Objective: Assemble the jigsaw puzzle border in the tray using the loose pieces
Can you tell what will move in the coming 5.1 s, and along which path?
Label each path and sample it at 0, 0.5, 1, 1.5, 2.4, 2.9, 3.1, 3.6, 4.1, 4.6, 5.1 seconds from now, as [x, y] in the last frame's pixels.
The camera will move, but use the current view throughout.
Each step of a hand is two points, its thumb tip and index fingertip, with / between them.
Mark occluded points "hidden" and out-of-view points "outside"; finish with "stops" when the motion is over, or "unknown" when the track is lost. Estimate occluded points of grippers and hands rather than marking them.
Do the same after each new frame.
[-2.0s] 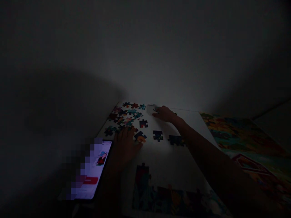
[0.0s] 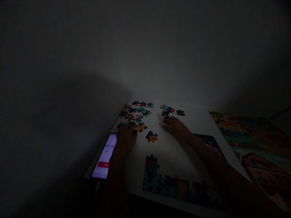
dark blue edge puzzle piece: [166, 121] [167, 120] [168, 120] [170, 122] [167, 139] [170, 136] [171, 137] [179, 135] [183, 135] [183, 134] [181, 133]
blue puzzle piece with orange shape: [151, 137] [159, 125] [159, 121] stops
left hand: [135, 134]/[135, 125] [134, 141]/[135, 132] [138, 129]/[141, 125] [167, 146]/[168, 138] [167, 144]/[170, 132] [165, 143]/[167, 130] [165, 142]/[169, 130] [169, 138]/[175, 133] [168, 137]/[176, 132] [173, 139]/[174, 131] [171, 138]/[173, 133]
right hand: [163, 127]/[162, 123] [159, 127]/[157, 125] [170, 120]/[168, 117] [173, 124]/[173, 120] [170, 134]/[170, 133] [183, 136]/[180, 131] stops

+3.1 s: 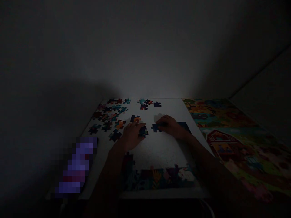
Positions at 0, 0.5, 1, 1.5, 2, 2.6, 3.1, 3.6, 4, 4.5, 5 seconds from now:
dark blue edge puzzle piece: [143, 131] [151, 128] [155, 127] [154, 127] [152, 125] [141, 125] [136, 125] stops
purple and maroon edge puzzle piece: [144, 107] [144, 107] [144, 107] [144, 107] [144, 107] [144, 107] [143, 108] [152, 119] stops
dark puzzle piece with red spot: [149, 102] [149, 102] [149, 102] [149, 102] [149, 102] [149, 102] [149, 102] [149, 102] [149, 102] [147, 108] [149, 109]
left hand: [142, 137]/[146, 124] [146, 132]/[152, 127] [145, 132]/[152, 125] [149, 132]/[151, 124] [148, 132]/[149, 126] [141, 131]/[144, 124] [142, 129]/[141, 122] [140, 128]/[139, 120] [140, 127]/[138, 120] [141, 127]/[140, 121] [142, 128]/[141, 121]
right hand: [159, 127]/[156, 124] [159, 127]/[156, 124] [158, 126]/[156, 125] [158, 127]/[156, 124] [158, 127]/[157, 125] [159, 110]/[158, 108] [143, 111]/[143, 106] [153, 120]/[151, 117] [151, 113]/[150, 111] [147, 111]/[148, 106] [150, 106]/[150, 104]

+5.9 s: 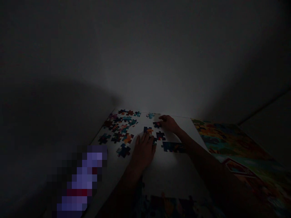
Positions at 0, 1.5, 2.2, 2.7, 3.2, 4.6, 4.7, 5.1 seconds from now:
blue puzzle piece with orange shape: [148, 131] [160, 145] [158, 147] stops
left hand: [154, 145]/[153, 137] [159, 148]/[160, 139] [157, 149]/[162, 143] [157, 149]/[162, 143] [160, 149]/[163, 144] [139, 145]/[146, 144] [136, 143]/[143, 141] [128, 140]/[132, 137]
right hand: [159, 123]/[158, 119] [165, 142]/[165, 141] [168, 144]/[165, 142] [168, 143]/[165, 142] [168, 143]/[165, 142] [174, 141]/[170, 140] [174, 140]/[171, 139] [176, 137]/[173, 136]

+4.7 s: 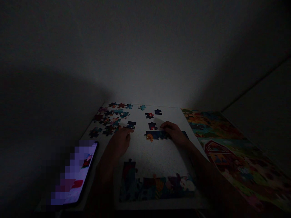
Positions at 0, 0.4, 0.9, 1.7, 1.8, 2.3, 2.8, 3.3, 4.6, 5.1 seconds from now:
dark blue edge puzzle piece: [131, 125] [131, 125] [133, 127] [144, 136] [144, 135] [143, 136] [143, 136] [145, 135] [141, 135] [141, 135]
dark blue knobbed puzzle piece: [116, 142] [116, 142] [116, 142] [116, 142] [116, 142] [116, 142] [116, 142] [116, 142] [124, 143] [124, 140]
left hand: [128, 135]/[134, 132] [119, 132]/[124, 129] [122, 134]/[124, 130] [145, 139]/[147, 132] [146, 139]/[148, 132] [146, 139]/[146, 132] [147, 139]/[146, 132] [146, 138]/[146, 132] [125, 145]/[130, 134] [122, 142]/[129, 134]
right hand: [165, 129]/[161, 128] [167, 126]/[163, 125] [133, 131]/[135, 124] [153, 137]/[151, 133] [152, 137]/[150, 134] [152, 137]/[151, 134] [153, 137]/[151, 134] [160, 131]/[157, 128] [154, 127]/[155, 124] [160, 123]/[158, 118]

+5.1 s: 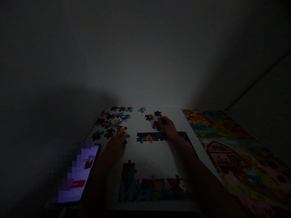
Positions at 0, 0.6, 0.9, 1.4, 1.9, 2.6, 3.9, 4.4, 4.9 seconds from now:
navy corner puzzle piece: [158, 113] [158, 113] [158, 113] [160, 114] [159, 115] [131, 137] stops
dark blue knobbed puzzle piece: [125, 142] [132, 131] [134, 127] stops
left hand: [122, 144]/[129, 136] [124, 140]/[136, 133] [129, 132]/[136, 127] [162, 113]/[157, 110] [166, 113]/[164, 110] [132, 139]/[135, 129] [133, 141]/[136, 133] [131, 144]/[133, 131] [126, 143]/[131, 134]
right hand: [158, 124]/[158, 120] [163, 122]/[160, 121] [163, 122]/[159, 121] [163, 123]/[159, 123] [162, 124]/[158, 124] [162, 125]/[158, 125] [162, 125]/[159, 124] [167, 123]/[162, 119] [172, 122]/[169, 119]

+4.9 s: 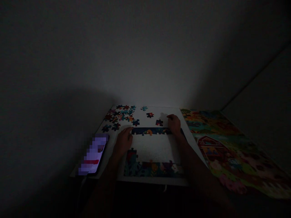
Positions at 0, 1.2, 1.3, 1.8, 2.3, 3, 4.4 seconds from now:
purple and maroon edge puzzle piece: [159, 122] [136, 140] [136, 140] [135, 141] [135, 140] [134, 138] [134, 137]
left hand: [130, 135]/[134, 128] [129, 139]/[134, 134] [130, 139]/[134, 134] [135, 143]/[135, 137] [134, 143]/[133, 137] [133, 139]/[133, 135] [133, 138]/[133, 133]
right hand: [170, 119]/[167, 116] [139, 138]/[138, 136] [139, 138]/[138, 137] [138, 142]/[137, 138] [138, 145]/[138, 138] [137, 142]/[135, 136] [136, 141]/[135, 133]

